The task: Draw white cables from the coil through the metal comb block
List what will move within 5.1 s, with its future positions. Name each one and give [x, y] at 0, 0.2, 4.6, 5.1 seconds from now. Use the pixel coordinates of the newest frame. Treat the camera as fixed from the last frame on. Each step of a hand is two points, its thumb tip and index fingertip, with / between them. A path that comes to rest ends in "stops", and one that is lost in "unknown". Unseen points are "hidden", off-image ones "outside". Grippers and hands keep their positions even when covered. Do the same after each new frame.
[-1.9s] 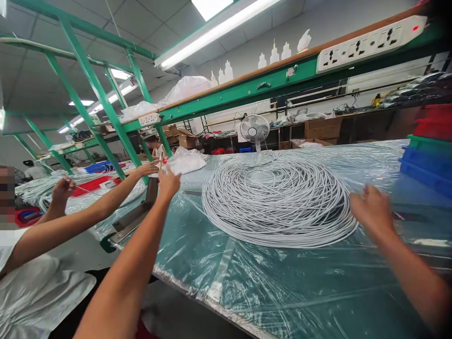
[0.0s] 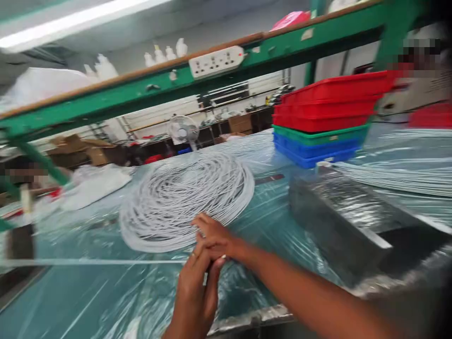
white cable: [106, 262] [183, 237] [186, 273] hidden
left hand: [218, 255]/[227, 259] [299, 218]/[303, 222] unknown
right hand: [200, 234]/[190, 228] [199, 235]/[191, 228] [259, 167]/[257, 172] [229, 172]/[235, 158]

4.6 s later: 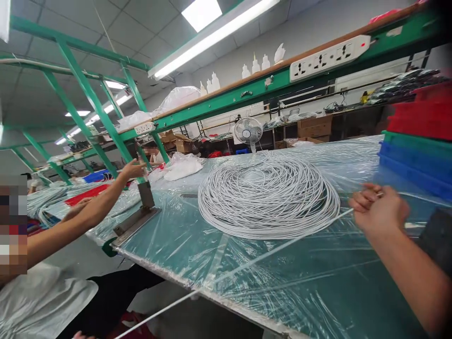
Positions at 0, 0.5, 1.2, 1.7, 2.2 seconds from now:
white cable: hidden hidden [116, 238] [138, 244] [223, 225]
right hand: [366, 183]/[363, 188] [314, 180]/[324, 167] [285, 220]/[276, 205] [282, 223]/[273, 209] [277, 230]/[262, 218]

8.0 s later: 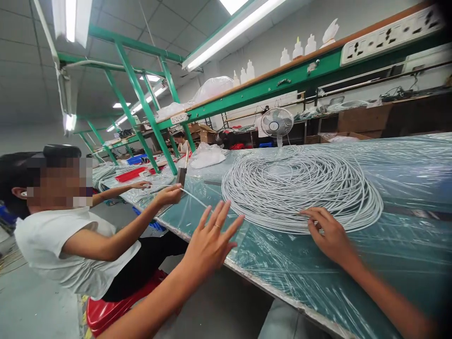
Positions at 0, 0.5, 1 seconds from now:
white cable: [192, 196] [200, 235] [247, 227]
left hand: [233, 241]/[244, 217] [227, 287]/[234, 273] [331, 280]/[341, 293]
right hand: [309, 220]/[299, 214] [306, 221]/[296, 217] [292, 231]/[282, 225]

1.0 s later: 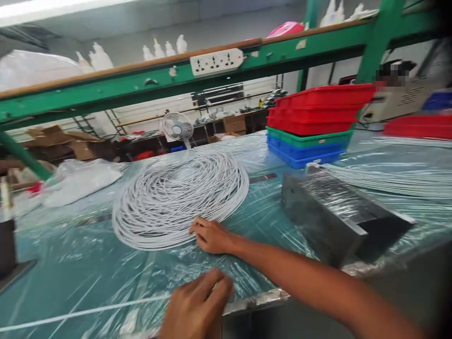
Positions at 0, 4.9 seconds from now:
white cable: [88, 312] [204, 239]
right hand: [198, 237]/[189, 236] [200, 216]/[211, 224]

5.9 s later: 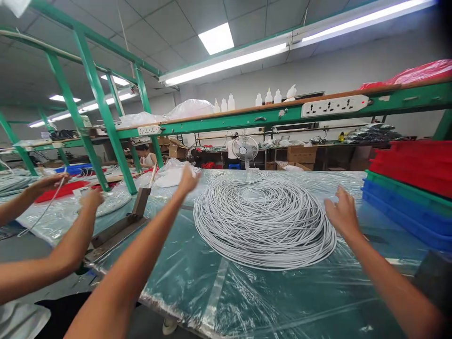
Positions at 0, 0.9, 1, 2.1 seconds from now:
white cable: hidden [156, 263] [159, 264] [275, 275]
left hand: [217, 179]/[209, 169] [200, 317]/[219, 295] [205, 329]/[217, 313] outside
right hand: [324, 197]/[328, 186] [271, 270]/[259, 270] [270, 271]/[259, 269] [266, 274]/[257, 265]

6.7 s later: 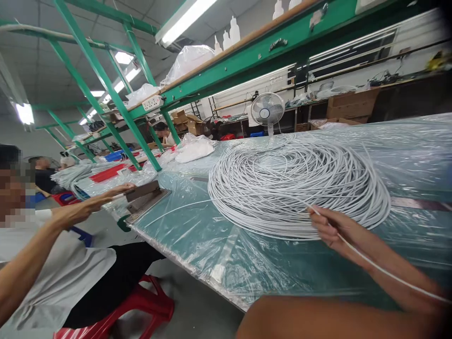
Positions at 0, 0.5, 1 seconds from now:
white cable: [350, 245] [285, 258] hidden
right hand: [309, 206]/[313, 215] outside [364, 163]/[374, 148]

